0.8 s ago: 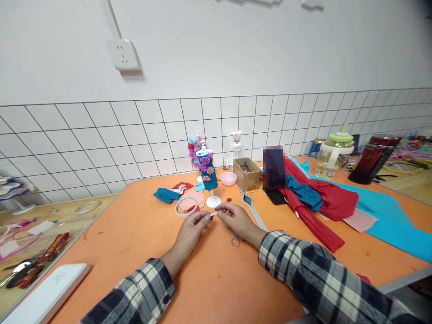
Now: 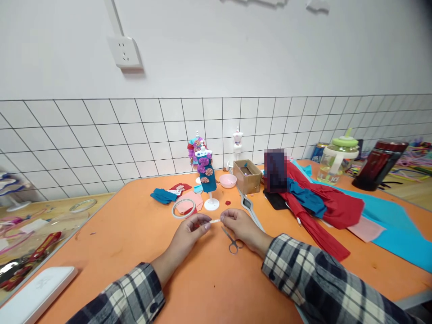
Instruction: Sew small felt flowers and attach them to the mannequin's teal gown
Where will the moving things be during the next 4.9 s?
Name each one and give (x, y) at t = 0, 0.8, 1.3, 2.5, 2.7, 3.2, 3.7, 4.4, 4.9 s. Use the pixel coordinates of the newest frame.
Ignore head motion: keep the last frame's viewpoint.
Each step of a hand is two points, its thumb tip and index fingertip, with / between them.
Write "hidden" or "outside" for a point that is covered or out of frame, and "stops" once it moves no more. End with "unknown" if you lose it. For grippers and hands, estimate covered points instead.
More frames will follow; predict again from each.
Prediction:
small white tape strip: (215, 221) (212, 225) (213, 225) (212, 224) (212, 226) (210, 221) (212, 225) (220, 227) (233, 208)
left hand: (210, 224)/(210, 221) (215, 234)/(218, 237) (210, 236)/(213, 241) (215, 234)/(218, 236) (214, 232)/(217, 238) (207, 229)/(215, 232) (212, 233)/(216, 241) (214, 239)/(220, 241) (215, 242)/(221, 245)
right hand: (221, 216)/(221, 221) (219, 229)/(214, 231) (217, 233)/(209, 233) (219, 230)/(214, 231) (220, 231)/(213, 232) (218, 233)/(209, 228) (218, 231)/(216, 230) (225, 223)/(223, 225) (234, 206)/(233, 208)

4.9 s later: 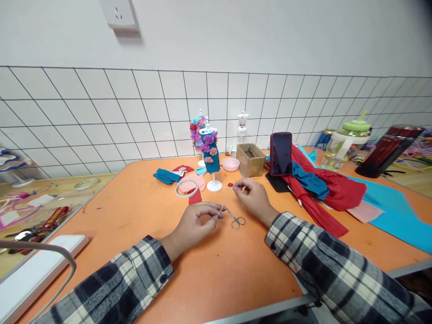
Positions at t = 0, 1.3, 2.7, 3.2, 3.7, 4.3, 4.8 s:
small white tape strip: (236, 188) (253, 156) hidden hidden hidden hidden hidden
left hand: (218, 218)/(224, 220) (220, 217)/(228, 218) (213, 211)/(220, 217) (216, 209)/(216, 219) (217, 206)/(216, 206) (218, 208)/(220, 208) (218, 213)/(221, 209)
right hand: (237, 187)/(236, 188) (257, 157)/(255, 153) (223, 210)/(215, 206) (223, 207)/(220, 209) (224, 204)/(221, 205) (221, 207)/(217, 206) (255, 192)/(253, 194)

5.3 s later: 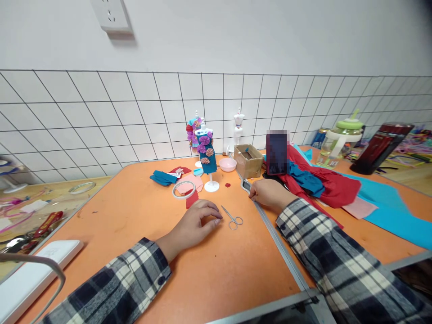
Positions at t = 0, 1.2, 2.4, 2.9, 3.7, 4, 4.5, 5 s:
red felt piece: (192, 198) (192, 198) (192, 198) (192, 198) (192, 198) (192, 198) (192, 199) (205, 211)
left hand: (218, 220)/(223, 219) (212, 210)/(214, 214) (215, 213)/(217, 216) (216, 215)/(218, 218) (217, 216)/(219, 219) (217, 217)/(219, 220) (192, 210)/(193, 201) (206, 222)/(210, 223)
right hand: (255, 198)/(251, 199) (254, 195)/(252, 197) (250, 192)/(245, 191) (250, 192)/(247, 193) (251, 193)/(247, 187) (251, 192)/(251, 191) (250, 185)/(245, 184) (229, 212)/(230, 209)

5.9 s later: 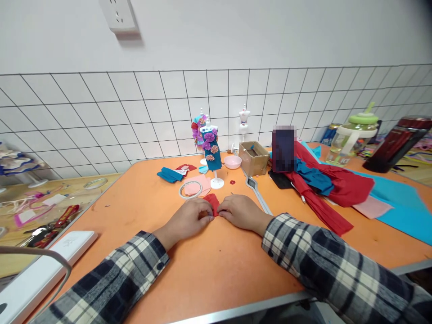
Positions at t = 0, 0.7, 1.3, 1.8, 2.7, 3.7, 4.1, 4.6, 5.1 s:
red felt piece: (212, 203) (213, 203) (213, 204) (217, 204) (215, 206) (216, 208) (216, 209) stops

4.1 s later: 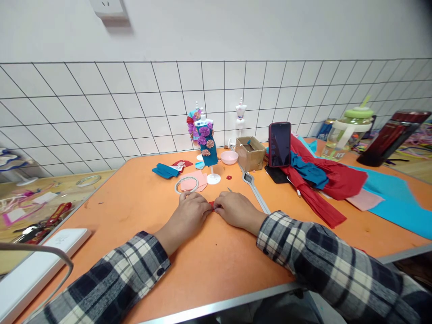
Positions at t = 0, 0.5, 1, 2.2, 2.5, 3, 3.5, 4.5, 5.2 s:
red felt piece: (212, 205) (214, 207) (214, 207) (213, 209) (212, 210) (213, 206) (214, 205) (216, 197) (219, 199)
left hand: (211, 208)/(213, 213) (211, 208)/(214, 212) (211, 208)/(213, 214) (212, 211)/(214, 212) (210, 210)/(212, 213) (206, 207)/(207, 209) (206, 207)/(207, 210) (212, 200)/(212, 203) (216, 203)/(216, 207)
right hand: (217, 209)/(217, 210) (217, 209)/(218, 211) (218, 208)/(217, 209) (218, 209)/(218, 210) (218, 209)/(218, 211) (256, 184)/(258, 187) (251, 184)/(253, 186) (212, 204)/(214, 205) (215, 203)/(219, 206)

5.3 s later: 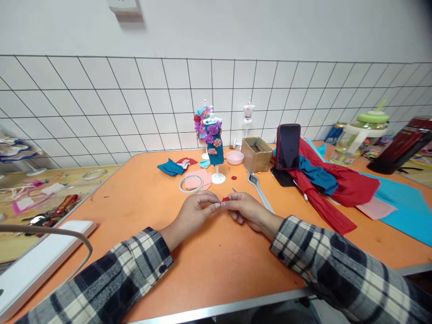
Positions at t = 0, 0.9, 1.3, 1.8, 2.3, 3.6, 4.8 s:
red felt piece: (225, 200) (227, 207) (229, 212) (226, 215) (225, 210) (225, 208) (220, 204)

